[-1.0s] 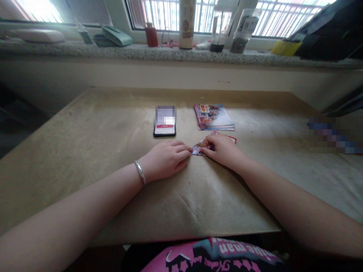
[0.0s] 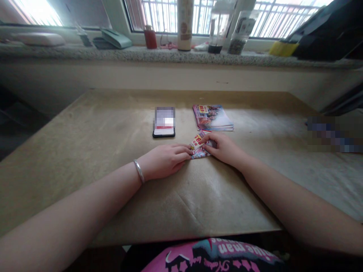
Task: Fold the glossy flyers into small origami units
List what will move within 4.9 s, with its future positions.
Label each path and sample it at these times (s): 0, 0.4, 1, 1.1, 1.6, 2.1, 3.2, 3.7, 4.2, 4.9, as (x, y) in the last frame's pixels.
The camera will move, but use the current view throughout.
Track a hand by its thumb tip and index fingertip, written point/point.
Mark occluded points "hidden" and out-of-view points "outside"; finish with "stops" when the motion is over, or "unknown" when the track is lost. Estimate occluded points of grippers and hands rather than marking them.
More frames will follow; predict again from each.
left hand: (185, 162)/(192, 161) (186, 160)/(194, 157) (187, 160)/(198, 156) (187, 160)/(198, 156) (186, 160)/(197, 156) (186, 160)/(197, 156) (177, 165)/(185, 167) (174, 166)/(181, 169) (176, 166)/(180, 171) (175, 164)/(187, 165)
right hand: (204, 146)/(202, 144) (202, 143)/(201, 137) (208, 140)/(209, 140) (209, 141)/(210, 140) (208, 140)/(209, 140) (201, 155)/(195, 158) (218, 148)/(214, 153) (224, 146)/(217, 150) (224, 143)/(222, 146) (197, 163)/(187, 162)

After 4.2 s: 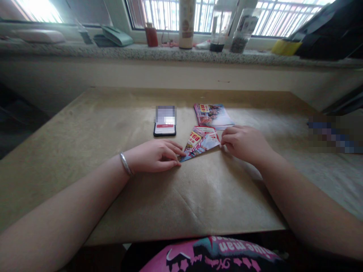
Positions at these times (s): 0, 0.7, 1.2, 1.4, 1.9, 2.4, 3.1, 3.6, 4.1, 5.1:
red-bordered glossy flyer: (201, 141) (199, 139) (198, 140) (198, 140) (200, 141) (200, 142) (200, 141) (197, 143) (195, 142) (193, 148)
left hand: (177, 164)/(181, 169) (176, 163)/(188, 164) (174, 162)/(184, 165) (173, 163)/(183, 165) (172, 164)/(180, 167) (171, 164)/(177, 170) (176, 160)/(178, 164) (181, 157)/(192, 147) (181, 161)/(192, 151) (181, 151)/(188, 144)
right hand: (226, 142)/(223, 145) (198, 162)/(188, 160) (206, 158)/(193, 159) (207, 156)/(196, 158) (218, 151)/(206, 155) (226, 145)/(218, 151) (218, 141)/(217, 141) (212, 145)/(208, 139) (215, 137)/(213, 145) (206, 154)/(203, 154)

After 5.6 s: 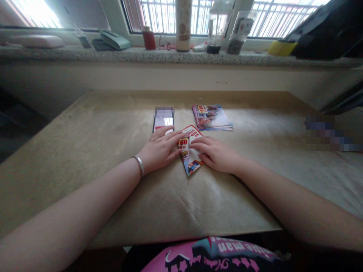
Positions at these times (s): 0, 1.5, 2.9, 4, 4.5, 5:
red-bordered glossy flyer: (192, 150) (189, 148) (191, 140) (190, 140) (190, 149) (189, 147)
left hand: (182, 151)/(186, 136) (165, 150)/(167, 149) (172, 148)/(169, 151) (167, 150)/(163, 151) (171, 150)/(177, 154) (170, 150)/(176, 152)
right hand: (200, 155)/(188, 149) (215, 151)/(209, 153) (210, 145)/(214, 150) (213, 147)/(215, 147) (213, 156)/(211, 158) (211, 154)/(209, 155)

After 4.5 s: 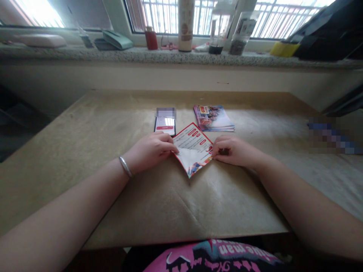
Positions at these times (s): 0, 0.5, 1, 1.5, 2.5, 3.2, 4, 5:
red-bordered glossy flyer: (192, 149) (191, 147) (188, 142) (187, 142) (188, 140) (187, 138) (187, 139) (188, 136)
left hand: (173, 150)/(178, 154) (172, 150)/(178, 153) (180, 158)/(183, 156) (184, 173)/(181, 166) (179, 150)/(177, 153) (177, 147)/(174, 150) (175, 147)/(173, 150) (181, 154)/(183, 151)
right hand: (215, 157)/(213, 158) (213, 155)/(211, 156) (208, 153)/(208, 153) (207, 152)/(204, 153) (208, 155)/(205, 157) (205, 153)/(199, 152) stops

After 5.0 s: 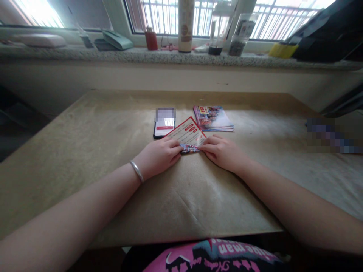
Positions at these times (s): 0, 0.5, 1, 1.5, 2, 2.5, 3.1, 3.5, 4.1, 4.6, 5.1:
left hand: (182, 154)/(183, 151) (182, 154)/(184, 151) (183, 156)/(186, 151) (186, 159)/(186, 150) (185, 159)/(188, 151) (185, 159)/(187, 150) (185, 159)/(187, 149) (185, 159)/(187, 150) (186, 159)/(188, 150) (185, 160)/(188, 150) (185, 162)/(192, 153)
right hand: (204, 151)/(197, 151) (204, 151)/(197, 150) (204, 151)/(197, 150) (211, 150)/(207, 150) (207, 152)/(200, 150) (212, 151)/(204, 152) (223, 150)/(216, 152) (222, 149)/(215, 151) (208, 153)/(198, 153) (204, 155)/(194, 155) (209, 154)/(200, 155)

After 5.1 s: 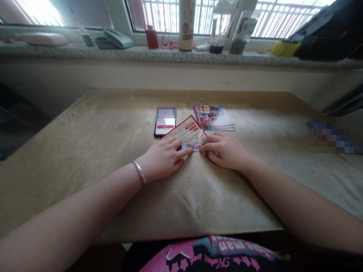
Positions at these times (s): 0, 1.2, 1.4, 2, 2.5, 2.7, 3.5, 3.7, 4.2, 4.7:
left hand: (185, 160)/(192, 151) (175, 159)/(181, 158) (173, 159)/(180, 159) (165, 160)/(176, 160) (161, 159)/(173, 162) (162, 159)/(171, 163) (180, 153)/(177, 153) (182, 150)/(178, 152) (190, 152)/(187, 153) (185, 149)/(182, 153)
right hand: (209, 152)/(200, 153) (205, 152)/(195, 153) (205, 152)/(195, 153) (205, 153)/(195, 154) (205, 152)/(195, 153) (206, 153)/(195, 153) (199, 153)/(195, 152) (196, 153)/(193, 152) (197, 153)/(196, 154) (202, 151)/(203, 152)

